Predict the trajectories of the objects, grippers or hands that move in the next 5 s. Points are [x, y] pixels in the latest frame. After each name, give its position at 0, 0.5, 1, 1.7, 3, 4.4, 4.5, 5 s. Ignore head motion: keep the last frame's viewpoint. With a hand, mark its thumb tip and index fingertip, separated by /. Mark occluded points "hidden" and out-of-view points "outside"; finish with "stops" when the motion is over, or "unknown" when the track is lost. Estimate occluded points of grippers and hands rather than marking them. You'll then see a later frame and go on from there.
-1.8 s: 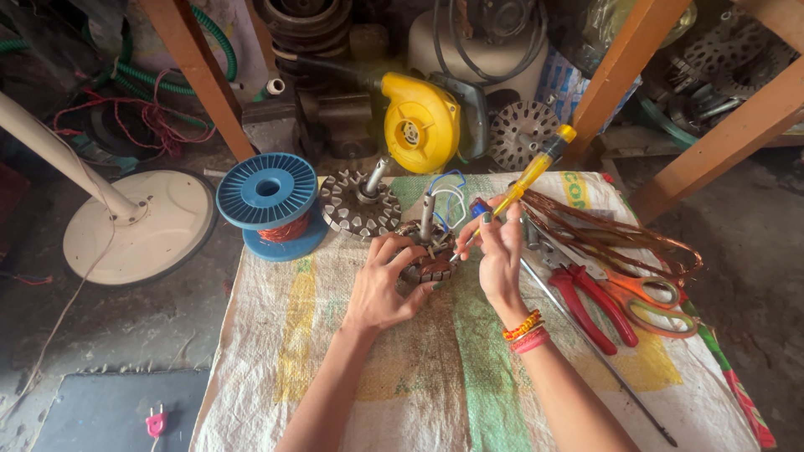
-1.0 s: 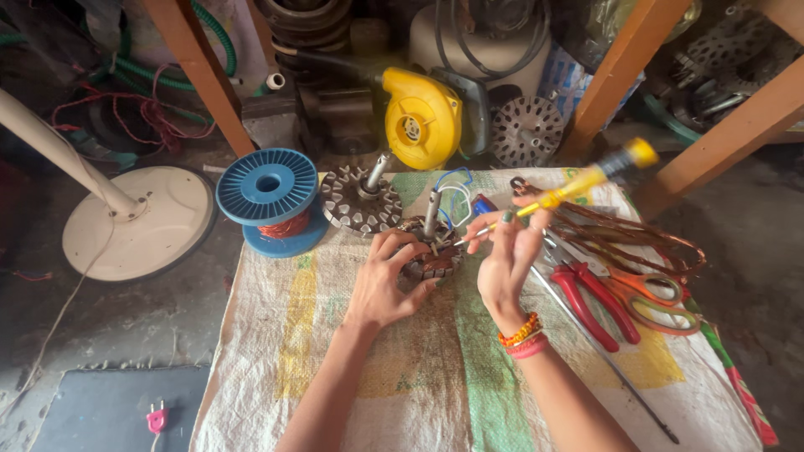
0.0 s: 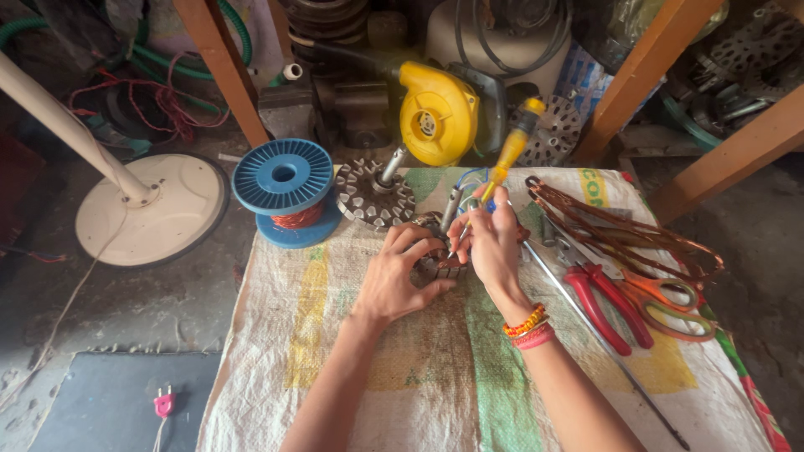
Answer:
motor stator with copper windings: [435, 249] [445, 245] [437, 253] [439, 247] [449, 246] [450, 262] stops
yellow-handled screwdriver: [498, 177] [623, 199] [505, 239] [503, 217] [561, 317] [564, 365] [558, 358] [547, 350]
left hand: [451, 287]/[440, 248] [442, 272]/[431, 230] [435, 258]/[417, 235] [452, 259]/[413, 208] [451, 261]/[442, 210] [451, 274]/[446, 225] [458, 268]/[448, 228] [466, 269]/[452, 227]
right hand: [475, 205]/[472, 196] [575, 191]/[569, 185] [495, 222]/[486, 200] [502, 224]/[499, 191] [508, 287]/[501, 267] [507, 326]/[498, 284] [505, 321]/[494, 279] [509, 319]/[496, 278]

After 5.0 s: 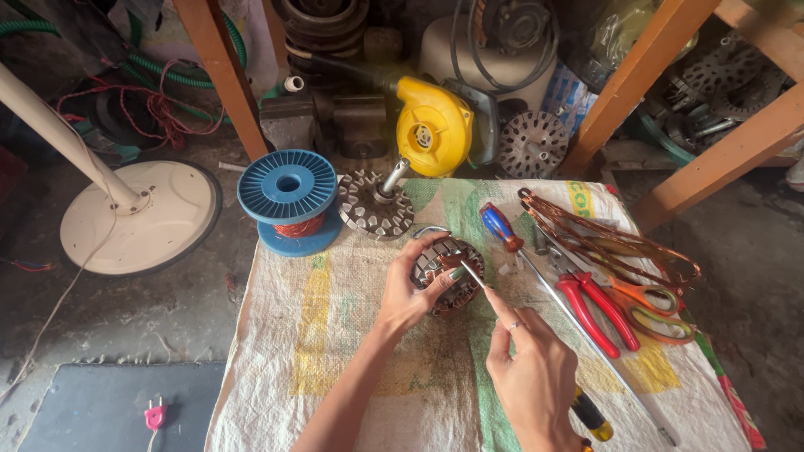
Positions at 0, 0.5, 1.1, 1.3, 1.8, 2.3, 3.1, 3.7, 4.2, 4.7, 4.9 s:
motor stator with copper windings: [448, 271] [458, 273] [455, 271] [452, 272] [453, 274] [452, 273] [456, 276] [465, 288] stops
yellow-handled screwdriver: [540, 354] [563, 373] [532, 373] [520, 369] [538, 369] [511, 347] [510, 353] [532, 361] [551, 365] [591, 357] [594, 322]
left hand: [461, 276]/[446, 235] [465, 291]/[459, 245] [471, 278]/[447, 244] [464, 280]/[444, 244] [464, 284]/[445, 248] [462, 284]/[445, 246] [469, 290]/[449, 250] [476, 299]/[464, 259] [474, 302]/[463, 260] [481, 306]/[471, 251] [473, 305]/[474, 249]
right hand: [503, 324]/[491, 285] [507, 335]/[494, 296] [499, 349]/[490, 301] [494, 343]/[485, 299] [500, 344]/[488, 296] [490, 329]/[484, 299] [493, 332]/[490, 304] [474, 292]/[491, 330] [465, 289]/[491, 324] [516, 299]/[517, 330] [533, 287]/[522, 276]

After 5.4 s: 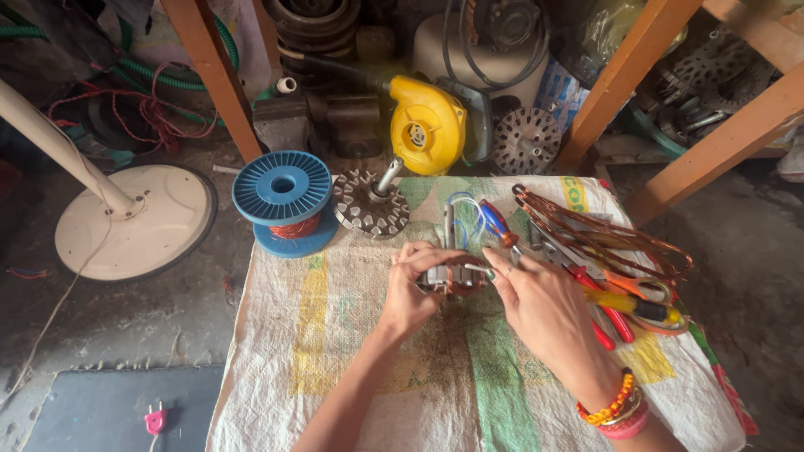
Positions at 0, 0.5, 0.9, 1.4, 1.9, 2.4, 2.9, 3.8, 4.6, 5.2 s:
yellow-handled screwdriver: [578, 293] [598, 309] [588, 301] [590, 323] [576, 318] [574, 327] [569, 311] [569, 305] [586, 304] [592, 292]
right hand: [497, 275]/[488, 247] [506, 288]/[507, 285] [502, 286]/[507, 291] [502, 286]/[504, 287] [495, 289]/[491, 261] [499, 291]/[494, 265] [492, 287]/[488, 255] [493, 279]/[487, 251] [506, 265]/[499, 251] [504, 261]/[507, 264]

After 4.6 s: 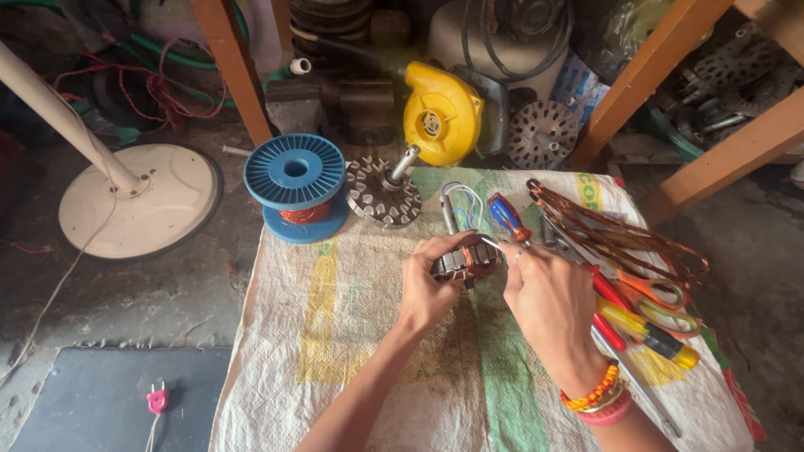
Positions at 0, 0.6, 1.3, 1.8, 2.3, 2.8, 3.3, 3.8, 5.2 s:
yellow-handled screwdriver: [595, 303] [602, 292] [599, 294] [579, 314] [597, 330] [575, 333] stops
left hand: [457, 281]/[473, 235] [461, 280]/[474, 236] [460, 279]/[472, 236] [462, 283]/[476, 237] [459, 279]/[475, 238] [465, 279]/[475, 233] [480, 277]/[476, 233] [468, 280]/[474, 232] [471, 282]/[479, 234]
right hand: [515, 260]/[508, 246] [512, 257]/[515, 259] [511, 262]/[501, 249] [498, 275]/[494, 248] [535, 276]/[534, 268] [472, 273]/[481, 261] [479, 273]/[488, 267] [480, 274]/[489, 264] [494, 271]/[500, 262]

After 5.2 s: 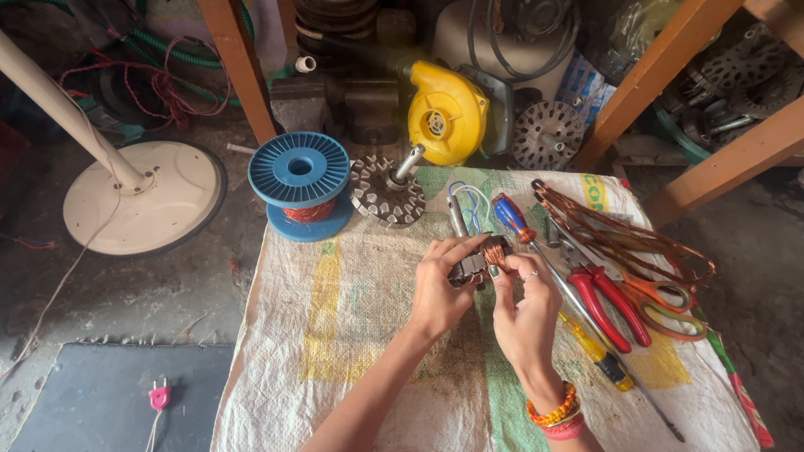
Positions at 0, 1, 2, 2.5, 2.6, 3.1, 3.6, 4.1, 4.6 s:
left hand: [474, 283]/[482, 235] [472, 285]/[484, 237] [460, 289]/[487, 249] [460, 287]/[485, 247] [462, 286]/[486, 249] [467, 291]/[490, 253] [471, 289]/[492, 252] [467, 277]/[482, 243] [469, 286]/[486, 248]
right hand: [498, 272]/[503, 263] [505, 265]/[505, 259] [531, 264]/[526, 251] [531, 276]/[524, 263] [530, 274]/[523, 260] [512, 268]/[509, 247] [503, 271]/[501, 265] [558, 271]/[557, 263] [499, 284]/[497, 255]

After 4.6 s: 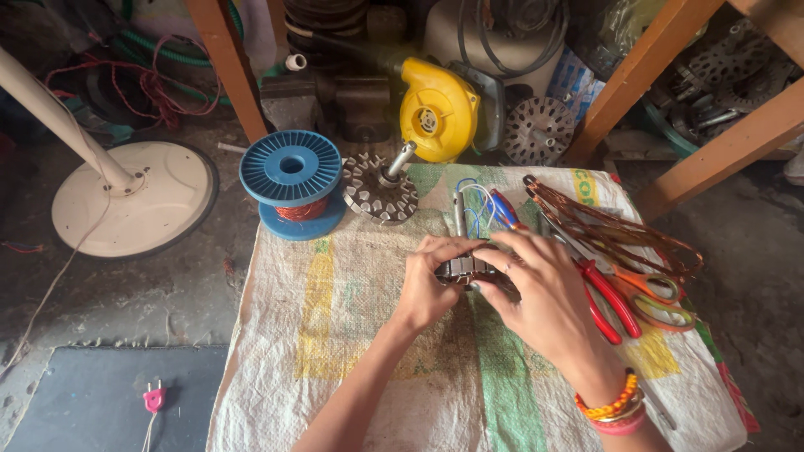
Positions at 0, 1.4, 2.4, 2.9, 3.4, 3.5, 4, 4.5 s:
right hand: [493, 279]/[490, 251] [509, 300]/[510, 278] [522, 303]/[539, 262] [522, 276]/[541, 252] [529, 268]/[539, 259] [534, 264]/[547, 258] [514, 264]/[509, 221] [490, 262]/[489, 217]

